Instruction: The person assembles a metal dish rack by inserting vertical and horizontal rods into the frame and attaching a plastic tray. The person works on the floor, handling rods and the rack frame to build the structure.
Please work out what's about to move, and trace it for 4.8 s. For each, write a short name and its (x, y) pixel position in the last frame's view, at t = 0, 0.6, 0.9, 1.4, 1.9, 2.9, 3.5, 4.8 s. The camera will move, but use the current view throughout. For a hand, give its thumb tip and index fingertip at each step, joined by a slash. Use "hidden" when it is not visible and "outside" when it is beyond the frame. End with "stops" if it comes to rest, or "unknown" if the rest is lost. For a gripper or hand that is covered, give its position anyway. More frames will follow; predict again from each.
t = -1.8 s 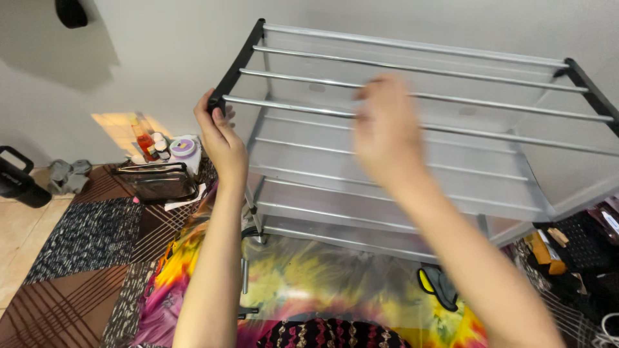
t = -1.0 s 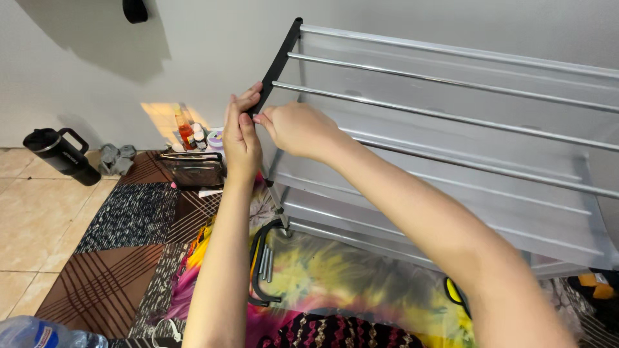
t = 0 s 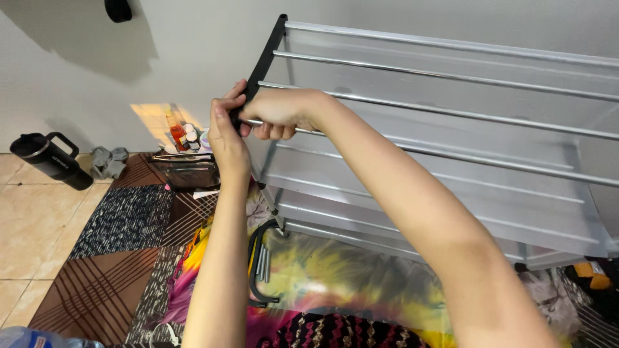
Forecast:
long silver metal rod: (440, 154) (440, 155) (439, 157) (437, 155) (438, 154) (430, 133) (458, 117) (438, 127)
left hand: (220, 106)/(244, 105) (231, 98)/(246, 104) (227, 94)/(242, 101) (224, 92)/(240, 99) (223, 96)/(242, 101) (161, 156)/(178, 145) (266, 116)/(256, 98) (442, 154)/(452, 124)
right hand: (243, 112)/(255, 132) (260, 125)/(257, 112) (255, 118)/(255, 110) (251, 112)/(252, 105) (241, 117)/(256, 128) (217, 98)/(241, 90) (289, 99)/(281, 78) outside

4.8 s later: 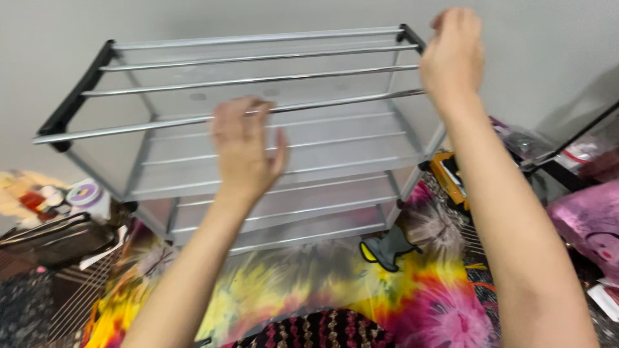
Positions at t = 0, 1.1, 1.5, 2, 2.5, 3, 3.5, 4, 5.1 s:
long silver metal rod: (253, 112) (278, 112) (281, 110) (284, 98) (245, 151) stops
long silver metal rod: (266, 79) (266, 79) (266, 79) (266, 79) (266, 79) (266, 79) (278, 115) (289, 106) (285, 118)
left hand: (276, 134)/(268, 107) (420, 102)/(374, 118) (436, 114)/(425, 98) (448, 106)/(411, 112) (250, 102)/(261, 82) (70, 129)/(71, 121) (23, 156)/(52, 140) (92, 127)/(100, 143) (94, 139)/(82, 158)
right hand: (442, 41)/(439, 28) (450, 80)/(445, 83) (452, 77)/(445, 81) (451, 83)/(445, 86) (450, 76)/(448, 61) (201, 69)/(193, 63) (94, 138)/(110, 148) (101, 128)/(118, 131) (94, 127)/(115, 147)

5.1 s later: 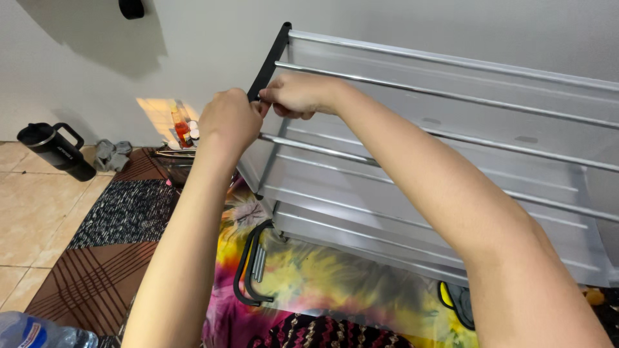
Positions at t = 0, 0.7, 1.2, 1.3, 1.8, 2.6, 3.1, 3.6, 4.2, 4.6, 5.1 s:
long silver metal rod: (455, 180) (455, 180) (458, 155) (459, 151) (481, 158) (404, 129) (417, 111) (411, 129) (398, 129) (396, 164) (393, 165)
long silver metal rod: (455, 137) (450, 131) (461, 101) stops
left hand: (259, 102)/(244, 116) (257, 93)/(254, 98) (222, 62)/(252, 91) (215, 63)/(253, 86) (215, 69)/(247, 73) (607, 182)/outside outside/(609, 167) outside outside/(617, 170) outside (589, 189)/(581, 190)
right hand: (263, 91)/(270, 114) (271, 98)/(277, 92) (301, 121)/(310, 103) (299, 117)/(303, 104) (320, 142)/(307, 114) outside outside outside outside outside outside

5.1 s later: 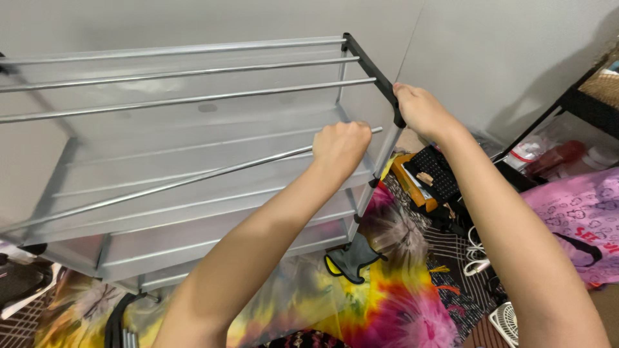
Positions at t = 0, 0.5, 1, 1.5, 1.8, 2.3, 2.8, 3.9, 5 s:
long silver metal rod: (193, 178) (161, 226) (198, 261) (196, 259) (135, 266) (212, 224) (285, 227) (238, 284) (238, 287)
left hand: (356, 136)/(353, 138) (383, 219)/(383, 212) (345, 232)/(349, 216) (327, 217)/(333, 202) (335, 212)/(317, 207) (258, 225)/(231, 219) (213, 257)/(186, 257) (173, 318)/(176, 307) (192, 315)/(173, 302)
right hand: (398, 85)/(391, 94) (304, 157)/(303, 154) (305, 175)/(291, 200) (312, 169)/(296, 193) (316, 174)/(326, 207) (354, 176)/(377, 199) (332, 213)/(350, 209) (298, 265)/(289, 256) (295, 270)/(281, 254)

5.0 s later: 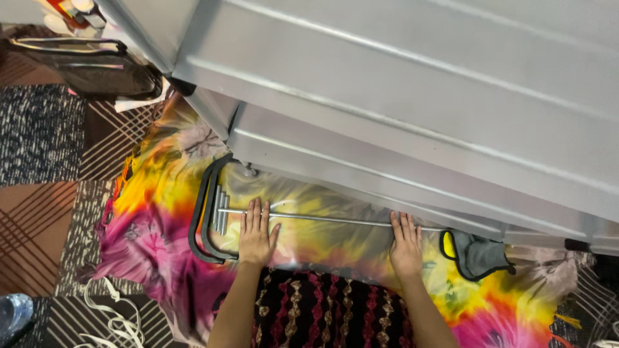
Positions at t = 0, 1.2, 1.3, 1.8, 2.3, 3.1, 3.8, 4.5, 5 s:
left hand: (278, 225)/(264, 201) (495, 260)/(489, 247) (583, 235)/(590, 227) outside outside outside outside outside outside
right hand: (399, 236)/(394, 212) (568, 272)/(616, 232) outside outside outside outside outside outside outside

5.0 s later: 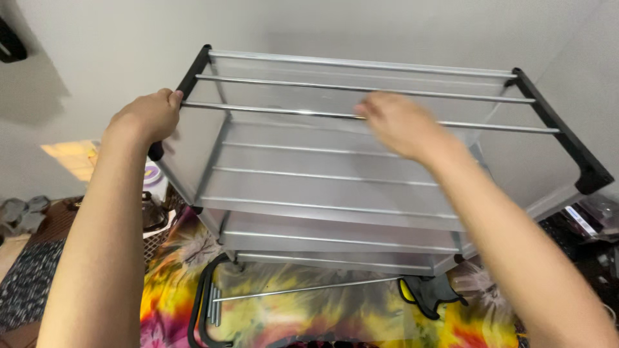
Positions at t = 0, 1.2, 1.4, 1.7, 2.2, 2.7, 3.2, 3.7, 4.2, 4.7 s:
long silver metal rod: (368, 117) (360, 118) (363, 119) (357, 128) (354, 131) (349, 143) (342, 139) (350, 144) (355, 145) (357, 146)
left hand: (176, 92)/(171, 107) (160, 98)/(150, 114) (164, 105)/(152, 118) (156, 97)/(149, 126) (149, 92)/(140, 122) (150, 125)/(137, 136) (140, 116)/(132, 140) (146, 116)/(134, 136) (173, 98)/(159, 114) (177, 99)/(173, 125)
right hand: (362, 109)/(370, 111) (223, 122)/(247, 117) (206, 104)/(229, 124) (193, 125)/(216, 124) (188, 122)/(212, 118) (156, 124)/(185, 145) (161, 131)/(186, 126) (165, 121)/(185, 134) (208, 125)/(237, 147) (218, 140)/(247, 136)

